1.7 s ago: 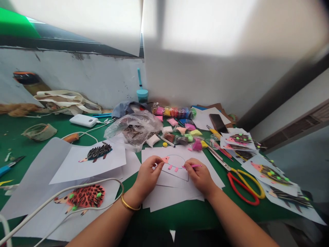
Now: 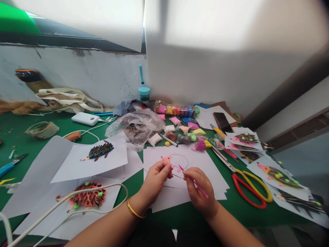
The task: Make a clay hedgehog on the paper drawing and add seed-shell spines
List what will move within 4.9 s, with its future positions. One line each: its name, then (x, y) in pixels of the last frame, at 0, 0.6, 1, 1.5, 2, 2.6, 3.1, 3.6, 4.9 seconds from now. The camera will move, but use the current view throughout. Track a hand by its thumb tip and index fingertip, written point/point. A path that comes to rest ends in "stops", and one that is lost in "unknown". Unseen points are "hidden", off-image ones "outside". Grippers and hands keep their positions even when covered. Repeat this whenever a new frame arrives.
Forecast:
pink plastic sculpting tool: (194, 182) (192, 187) (192, 185) (192, 185) (188, 193) (189, 188) (189, 189) (189, 188) (192, 191)
left hand: (172, 165)/(172, 171) (174, 165)/(173, 173) (176, 167)/(173, 182) (174, 166)/(172, 178) (174, 166)/(175, 173) (174, 168)/(175, 174) (174, 170)/(175, 173) (173, 170)/(174, 174) (174, 181)/(178, 182)
right hand: (189, 179)/(183, 173) (186, 184)/(180, 179) (186, 183)/(180, 177) (186, 183)/(180, 177) (182, 188)/(175, 184) (184, 185)/(177, 180) (184, 184)/(176, 177) (184, 183)/(177, 177) (187, 185)/(180, 179)

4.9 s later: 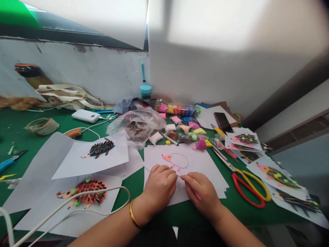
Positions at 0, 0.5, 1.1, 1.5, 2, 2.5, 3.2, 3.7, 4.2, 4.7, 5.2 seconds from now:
pink plastic sculpting tool: (193, 189) (190, 190) (190, 187) (191, 187) (191, 185) (191, 184) (190, 180) (191, 180) stops
left hand: (175, 180)/(179, 181) (174, 180)/(176, 182) (175, 179)/(176, 181) (175, 179)/(176, 182) (174, 179)/(176, 181) (175, 179)/(176, 180) (177, 180)/(179, 179) (178, 178)/(179, 178) (177, 179)/(179, 179) (177, 181)/(180, 180) (175, 174)/(178, 174)

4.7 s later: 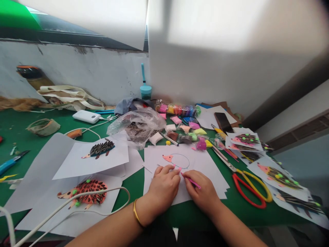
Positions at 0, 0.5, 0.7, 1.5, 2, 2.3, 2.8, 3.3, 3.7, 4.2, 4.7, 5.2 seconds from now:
pink plastic sculpting tool: (191, 180) (193, 181) (192, 182) (193, 182) (198, 190) (200, 190) (195, 198) (194, 196) (194, 194) (194, 194) (193, 200) (194, 185)
left hand: (177, 181)/(180, 180) (175, 175)/(178, 174) (176, 175)/(178, 174) (177, 175)/(177, 175) (171, 166)/(178, 175) (175, 167)/(176, 174) (178, 170)/(175, 179) (179, 170)/(176, 179) (175, 168)/(176, 178) (178, 177)/(176, 178) (173, 177)/(175, 179) (175, 181)/(178, 182)
right hand: (187, 179)/(182, 177) (188, 180)/(183, 176) (188, 180)/(183, 176) (188, 180)/(183, 177) (193, 186)/(188, 180) (194, 187)/(189, 180) (189, 192)/(182, 186) (189, 191)/(182, 184) (189, 190)/(182, 183) (189, 191)/(182, 184) (186, 188)/(178, 181) (191, 182)/(184, 177)

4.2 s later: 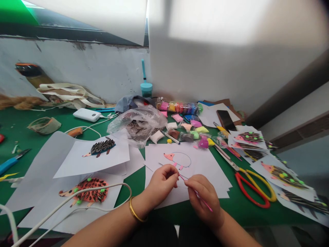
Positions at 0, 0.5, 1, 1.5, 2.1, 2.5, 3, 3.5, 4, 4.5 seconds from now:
pink plastic sculpting tool: (196, 193) (195, 199) (196, 184) (193, 186) (192, 185) (191, 184) (193, 182) (194, 178) (200, 162) (204, 151)
left hand: (180, 175)/(178, 177) (175, 175)/(176, 177) (176, 180)/(179, 181) (176, 181)/(180, 183) (175, 180)/(179, 180) (178, 180)/(181, 180) (178, 180)/(180, 181) (177, 179)/(181, 180) (179, 175)/(177, 175) (175, 171)/(174, 176)
right hand: (191, 190)/(184, 183) (188, 187)/(180, 180) (192, 181)/(186, 176) (188, 180)/(181, 176) (188, 179)/(181, 175) (187, 179)/(180, 176) (190, 179)/(184, 178) (191, 176)/(185, 174) (195, 162)/(190, 158) (199, 150)/(197, 150)

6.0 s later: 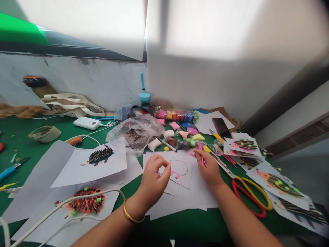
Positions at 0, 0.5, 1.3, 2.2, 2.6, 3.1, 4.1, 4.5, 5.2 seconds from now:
pink plastic sculpting tool: (202, 156) (188, 133) (183, 160) (185, 160) (191, 150) (193, 161) (198, 160) (201, 166) (201, 166)
small bag of black clay: (184, 145) (182, 143) (176, 159) (177, 158) (187, 149) stops
left hand: (169, 165)/(169, 171) (166, 155)/(167, 161) (173, 160)/(174, 159) (178, 165)/(175, 157) (168, 163)/(169, 160) (172, 187)/(175, 177) (177, 191)/(181, 183) (175, 192)/(175, 169) (174, 189)/(168, 161)
right hand: (197, 154)/(193, 150) (186, 145)/(182, 142) (181, 161)/(177, 158) (181, 161)/(179, 156) (190, 152)/(186, 145) (189, 160)/(187, 161) (203, 167)/(194, 165) (203, 166)/(199, 166) (193, 150)/(190, 147)

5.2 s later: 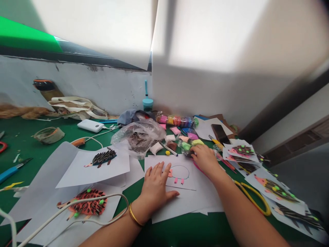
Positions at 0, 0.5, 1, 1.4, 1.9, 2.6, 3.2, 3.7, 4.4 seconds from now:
small bag of purple-pink clay: (193, 136) (193, 136) (193, 136) (193, 136) (193, 136) (192, 135) (189, 145) (179, 161) (179, 166)
left hand: (176, 193)/(170, 165) (170, 168)/(170, 171) (167, 157)/(161, 167) (164, 156)/(166, 159) (165, 157)/(166, 160) (166, 158)/(167, 161) (168, 158)/(168, 161) (174, 161)/(172, 164) (172, 164)/(172, 167)
right hand: (193, 154)/(191, 152) (204, 148)/(202, 147) (207, 149)/(204, 149) (206, 149)/(204, 149) (205, 149)/(206, 148) (192, 138)/(191, 134) (188, 147)/(188, 139) (178, 164)/(176, 158) (172, 171)/(174, 161)

